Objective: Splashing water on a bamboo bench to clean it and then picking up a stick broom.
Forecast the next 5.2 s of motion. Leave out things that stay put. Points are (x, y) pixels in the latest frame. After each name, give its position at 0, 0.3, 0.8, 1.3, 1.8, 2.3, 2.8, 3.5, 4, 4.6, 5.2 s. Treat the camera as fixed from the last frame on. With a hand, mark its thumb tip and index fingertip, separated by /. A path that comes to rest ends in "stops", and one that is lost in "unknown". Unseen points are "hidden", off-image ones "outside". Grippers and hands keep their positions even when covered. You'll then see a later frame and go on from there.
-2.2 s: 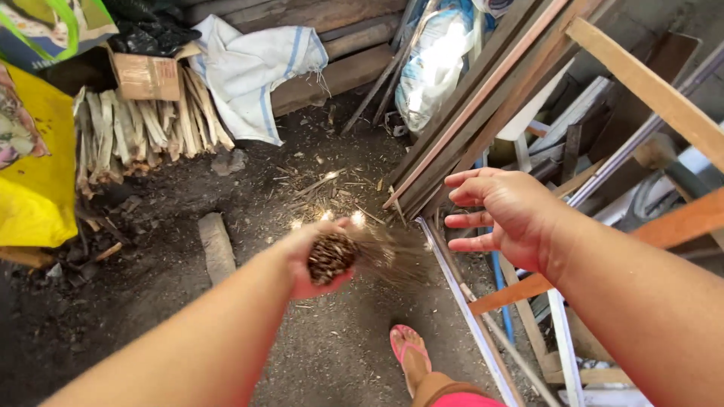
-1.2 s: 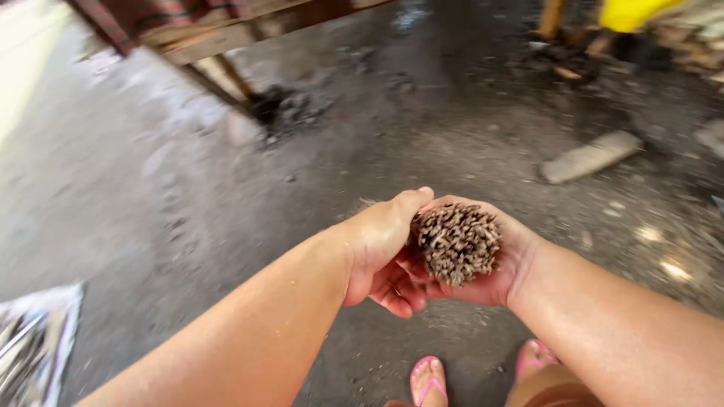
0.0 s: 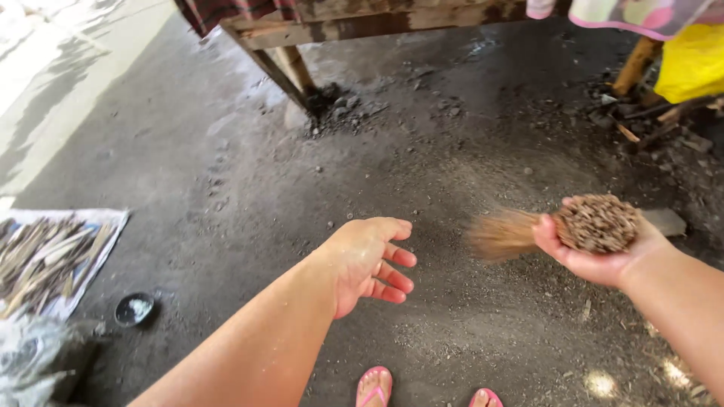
stick broom with black binding: (571, 228) (511, 226) (259, 277) (308, 294) (323, 325) (177, 324) (152, 290) (129, 250) (64, 194) outside (21, 152)
left hand: (406, 230)/(407, 237) (388, 259)/(391, 266) (269, 247)/(289, 256) (292, 266)/(308, 290) (323, 288)/(338, 302) (185, 294)/(204, 304) (137, 277)/(148, 290) (125, 233)/(139, 236) (70, 178)/(85, 184) outside/(4, 149) (14, 141)/(30, 155)
right hand: (597, 220)/(567, 210) (532, 213)/(504, 204) (314, 199)/(325, 191) (273, 187)/(281, 182) (292, 191)/(297, 187) (240, 203)/(248, 200) (83, 209)/(96, 206) (82, 141)/(91, 147) (73, 82)/(81, 87) outside/(2, 62) (29, 73)/(41, 78)

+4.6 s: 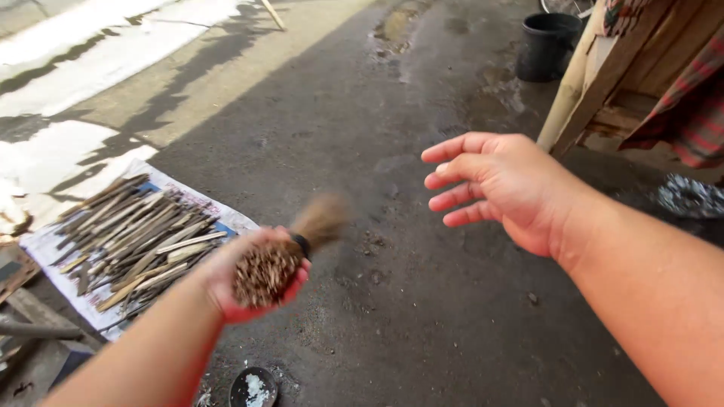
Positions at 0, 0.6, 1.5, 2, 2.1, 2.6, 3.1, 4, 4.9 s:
stick broom with black binding: (283, 256) (334, 281) outside (420, 269) (406, 226) outside (572, 229) outside outside
left hand: (288, 235)/(304, 255) (331, 257)/(342, 287) outside (426, 250)/(451, 254) (407, 210)/(434, 209) outside (597, 213)/(600, 229) outside outside
right hand: (445, 162)/(433, 159) (448, 182)/(441, 184) outside/(697, 382) unknown

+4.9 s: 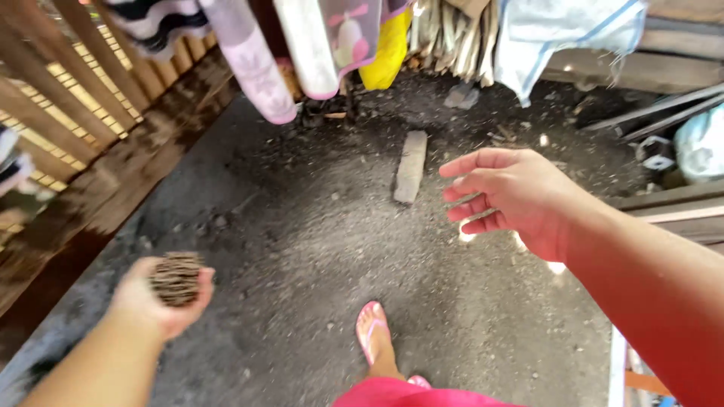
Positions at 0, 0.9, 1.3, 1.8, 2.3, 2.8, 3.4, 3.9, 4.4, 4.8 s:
stick broom with black binding: (176, 279) (320, 172) (421, 94) (548, 163) (618, 178) (513, 181) (701, 100) (687, 133) outside outside
left hand: (177, 259)/(197, 257) (321, 149)/(329, 169) (396, 62)/(428, 85) (486, 114)/(470, 129) (502, 238)/(469, 221) (500, 255)/(449, 237) (667, 184)/(607, 175) (708, 251)/(628, 247) outside outside
right hand: (452, 179)/(441, 177) (440, 95)/(432, 99) (431, 73)/(415, 110) (525, 130)/(496, 145) (609, 146)/(597, 158) (518, 150)/(507, 161) (702, 72)/(675, 98) (691, 113)/(667, 142) outside outside

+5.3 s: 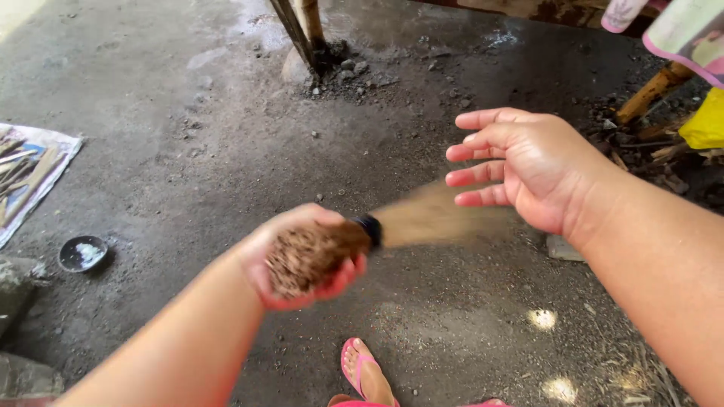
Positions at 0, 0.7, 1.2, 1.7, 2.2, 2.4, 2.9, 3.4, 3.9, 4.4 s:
stick broom with black binding: (353, 240) (413, 240) (337, 137) (412, 85) (481, 182) (552, 208) (603, 244) (699, 300) (647, 290) (635, 138)
left hand: (335, 217)/(358, 244) (402, 220)/(417, 249) (349, 117)/(352, 130) (413, 61)/(417, 94) (505, 173)/(495, 191) (579, 202)/(568, 221) (704, 155)/(621, 186) (664, 212)/(642, 194) (575, 151)/(569, 140) (570, 115)/(556, 143)
right hand: (478, 134)/(463, 126) (508, 144)/(495, 138) (553, 95)/(537, 92) (599, 55)/(586, 53) (671, 189)/(663, 183) (681, 249)/(664, 250) (635, 221)/(595, 211) outside (674, 274)/(649, 272) (678, 123)/(643, 111)

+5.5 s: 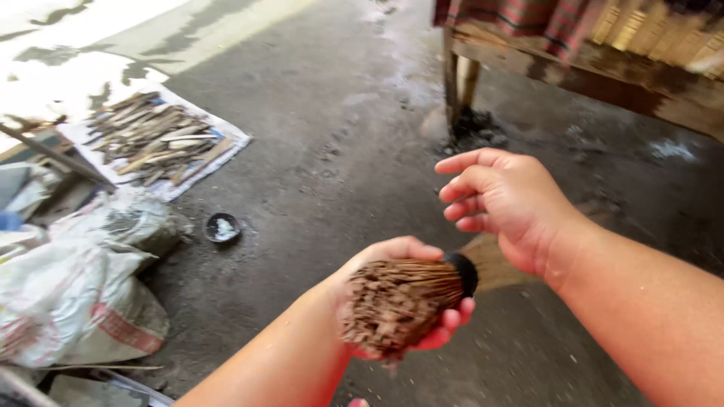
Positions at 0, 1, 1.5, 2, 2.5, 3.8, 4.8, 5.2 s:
stick broom with black binding: (430, 289) (290, 119) (317, 45) (242, 59) outside outside outside outside
left hand: (432, 251)/(461, 284) (256, 152)/(264, 178) (315, 28)/(335, 40) (252, 48)/(254, 57) outside/(228, 17) outside outside outside
right hand: (454, 186)/(441, 177) (281, 107)/(279, 117) (301, 4)/(309, 31) outside/(266, 4) outside outside outside outside

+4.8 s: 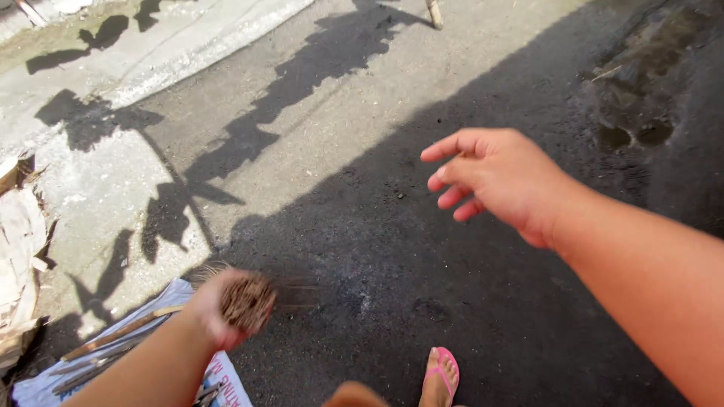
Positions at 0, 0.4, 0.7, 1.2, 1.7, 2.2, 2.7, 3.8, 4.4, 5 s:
stick broom with black binding: (249, 300) (401, 192) (246, 187) (259, 96) (148, 104) (308, 4) (258, 7) outside outside outside
left hand: (260, 279)/(268, 291) (391, 169)/(409, 191) (232, 179)/(247, 186) (250, 72)/(264, 77) (141, 98)/(156, 92) outside/(311, 6) (246, 6)/(259, 2) outside/(694, 16) outside outside
right hand: (436, 173)/(424, 167) (390, 102)/(385, 103) (302, 57)/(300, 61) (245, 37)/(241, 38) outside outside outside outside outside outside

